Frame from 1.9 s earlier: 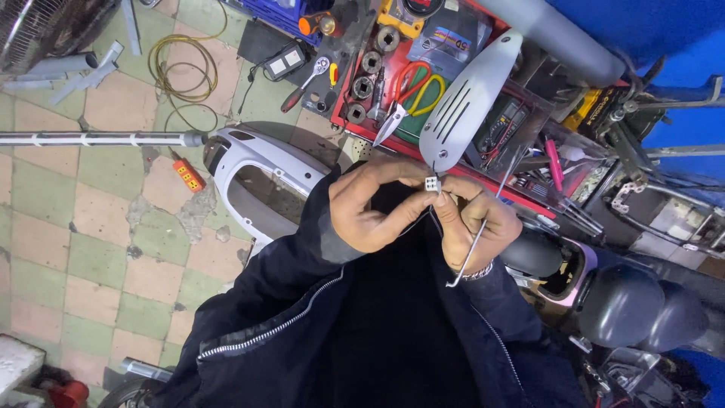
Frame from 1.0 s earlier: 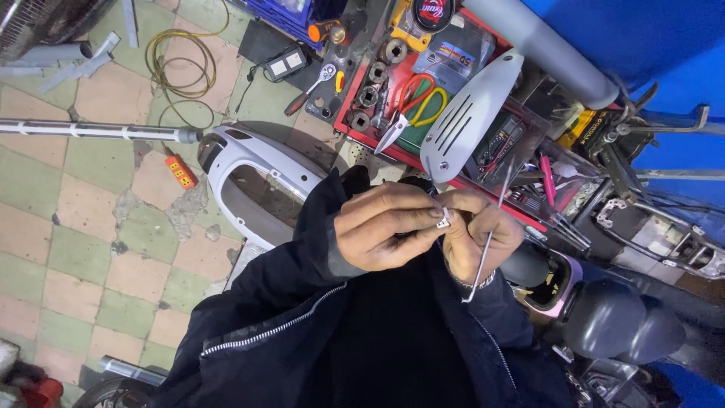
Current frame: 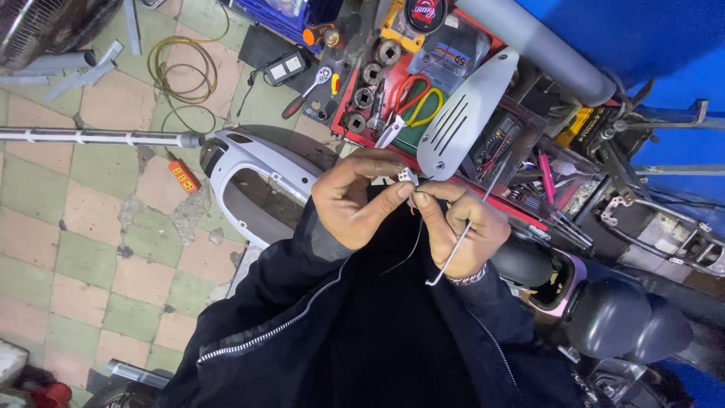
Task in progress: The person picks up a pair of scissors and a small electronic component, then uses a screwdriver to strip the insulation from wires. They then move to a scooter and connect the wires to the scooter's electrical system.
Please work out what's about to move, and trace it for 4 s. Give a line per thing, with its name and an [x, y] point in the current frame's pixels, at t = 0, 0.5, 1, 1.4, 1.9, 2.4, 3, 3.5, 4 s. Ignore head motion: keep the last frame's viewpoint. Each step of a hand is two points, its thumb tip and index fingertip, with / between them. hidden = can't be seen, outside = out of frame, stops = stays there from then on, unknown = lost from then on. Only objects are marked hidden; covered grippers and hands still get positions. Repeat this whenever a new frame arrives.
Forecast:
small white connector with short wires: [408, 177] [406, 175] [413, 168] [406, 195] [373, 174] [381, 161] [353, 173] [344, 174] [351, 165]
thin bent metal rod: [467, 229] [468, 226] [463, 194] [436, 215] [481, 212] [437, 200] [382, 197] [366, 196] [374, 167]
scissors with red and yellow handles: [408, 111] [408, 111] [408, 111] [408, 111] [408, 111] [408, 111] [407, 112] [408, 112] [442, 160]
left hand: [411, 184]/[398, 166] [409, 181]/[398, 163] [416, 166]/[418, 147] [407, 199]/[403, 201] [387, 181]/[373, 171] [388, 162]/[392, 173] [351, 184]/[358, 197] [345, 184]/[349, 203] [346, 165]/[360, 186]
right hand: [416, 190]/[456, 236] [412, 192]/[454, 234] [418, 168]/[418, 151] [402, 196]/[406, 185] [455, 173]/[456, 170] [419, 170]/[384, 178] [417, 135]/[410, 105] [416, 110]/[410, 99] [431, 178]/[446, 172]

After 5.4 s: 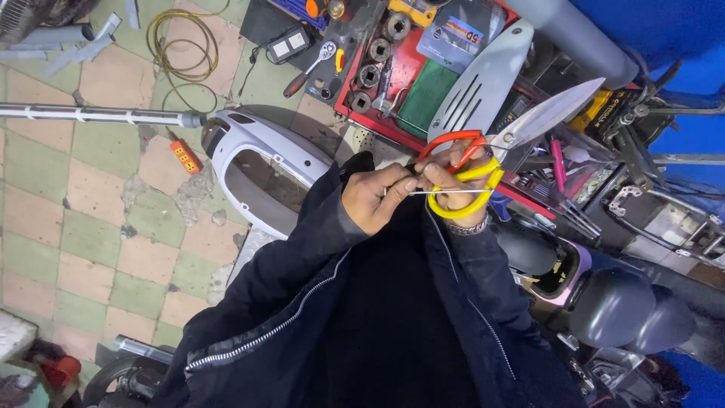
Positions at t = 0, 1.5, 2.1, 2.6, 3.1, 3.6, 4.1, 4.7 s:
small white connector with short wires: [412, 169] [400, 167] [406, 168] [408, 181] [387, 199] [423, 238] [429, 242] [397, 274]
thin bent metal rod: [442, 192] [422, 195] [425, 190] [415, 210] [450, 237] [461, 262] [437, 230] [394, 245]
scissors with red and yellow handles: [489, 153] [441, 213] [455, 207] [477, 192] [489, 195] [484, 227] [499, 149] [525, 143]
left hand: [413, 175]/[412, 190] [398, 165]/[401, 184] [403, 164]/[410, 178] [403, 184]/[406, 190] [394, 202]/[394, 196] [428, 247]/[435, 246] [444, 241]/[441, 247] [408, 267]/[408, 270]
right hand: [427, 169]/[454, 168] [419, 214]/[435, 218] [427, 208]/[438, 220] [437, 195]/[452, 199] [460, 198]/[469, 201] [464, 238]/[472, 234] [481, 162]/[500, 152] [503, 155]/[522, 143]

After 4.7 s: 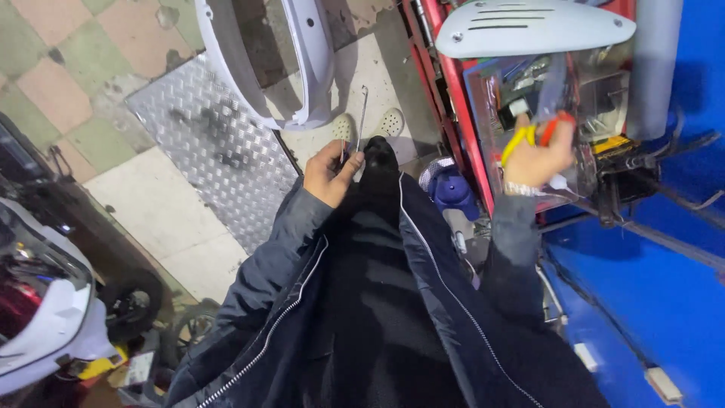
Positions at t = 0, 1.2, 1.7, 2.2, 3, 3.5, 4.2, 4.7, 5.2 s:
small white connector with short wires: [342, 154] [76, 266] hidden hidden hidden hidden hidden hidden hidden
thin bent metal rod: [361, 120] [61, 268] outside outside outside hidden hidden hidden hidden
scissors with red and yellow handles: [545, 119] [2, 267] outside outside outside outside outside outside outside
small black electronic module: [522, 104] [66, 298] outside outside outside [3, 242] hidden hidden hidden
left hand: [359, 154]/[356, 159] [57, 263]/[67, 257] outside outside outside outside/[13, 242] [27, 262]/[32, 261] outside outside
right hand: [518, 118]/[549, 111] [35, 284]/[32, 269] outside outside outside outside [0, 252]/outside outside outside

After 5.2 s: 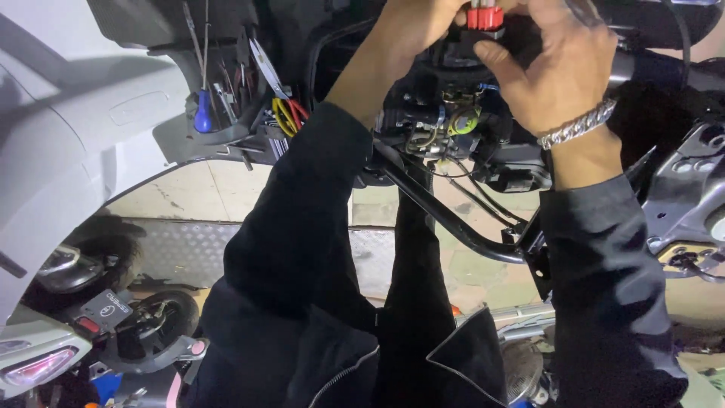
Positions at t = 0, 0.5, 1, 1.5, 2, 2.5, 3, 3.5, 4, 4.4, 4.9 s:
wiring harness with white plugs: [485, 3] [486, 3] outside outside outside [482, 9] outside [589, 35] [543, 109] [512, 160] [508, 166]
left hand: outside/[462, 3] outside outside outside [465, 31]/[467, 6] [465, 43]/[467, 4] [456, 80]/[461, 55] [436, 53]/[439, 34] [546, 93]/[563, 76] [504, 133]/[518, 93] [499, 159]/[505, 127]
right hand: [479, 40]/[503, 10] [484, 41]/[504, 14] [480, 44]/outside [478, 40]/outside outside outside outside outside/[724, 7] [578, 136]/[582, 129] [508, 162]/[502, 145] [514, 171]/[502, 154]

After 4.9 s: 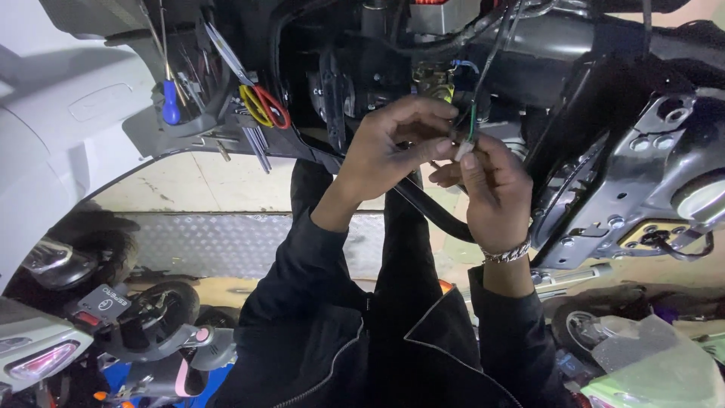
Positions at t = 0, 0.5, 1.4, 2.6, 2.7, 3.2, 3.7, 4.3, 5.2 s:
wiring harness with white plugs: [463, 151] [470, 150] [462, 148] [456, 134] [455, 133] [447, 136] [459, 137] [459, 140] [520, 122]
left hand: [450, 145]/[455, 110] [441, 152]/[454, 114] [441, 127]/[457, 119] [445, 131]/[452, 117] [441, 132]/[449, 118] [440, 126]/[454, 111] [450, 127]/[461, 115] [445, 128]/[448, 109] [453, 28]/outside
right hand: [472, 156]/[461, 138] [480, 155]/[463, 139] [459, 156]/[463, 137] [459, 140]/[468, 126] [456, 142]/[467, 126] [449, 147]/[461, 133] [452, 140]/[457, 139] [460, 149]/[451, 144] [493, 117]/[489, 111]

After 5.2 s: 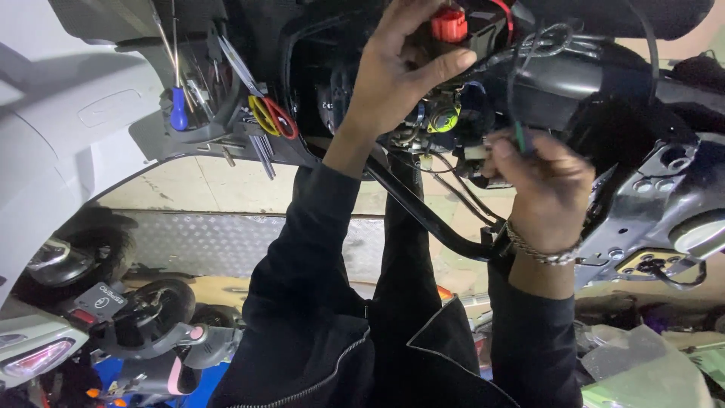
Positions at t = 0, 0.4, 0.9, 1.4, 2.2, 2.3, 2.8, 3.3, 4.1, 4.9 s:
wiring harness with white plugs: [524, 153] [531, 139] [477, 138] [458, 146] [457, 140] [456, 141] [440, 130] outside [449, 1] [449, 0]
left hand: [464, 62]/[451, 1] [447, 97]/[445, 65] [482, 138]/[463, 137] [458, 124]/[462, 120] [450, 126]/[449, 104] [441, 120]/[439, 98] [451, 131]/[447, 117] outside outside outside
right hand: [499, 146]/[495, 140] [495, 132]/[485, 114] [472, 133]/[469, 124] [471, 119]/[470, 121] [450, 153]/[445, 134] [450, 154]/[446, 134] [436, 141]/[451, 128] [441, 63]/[482, 28] [443, 61]/[480, 34] [443, 61]/[480, 34]

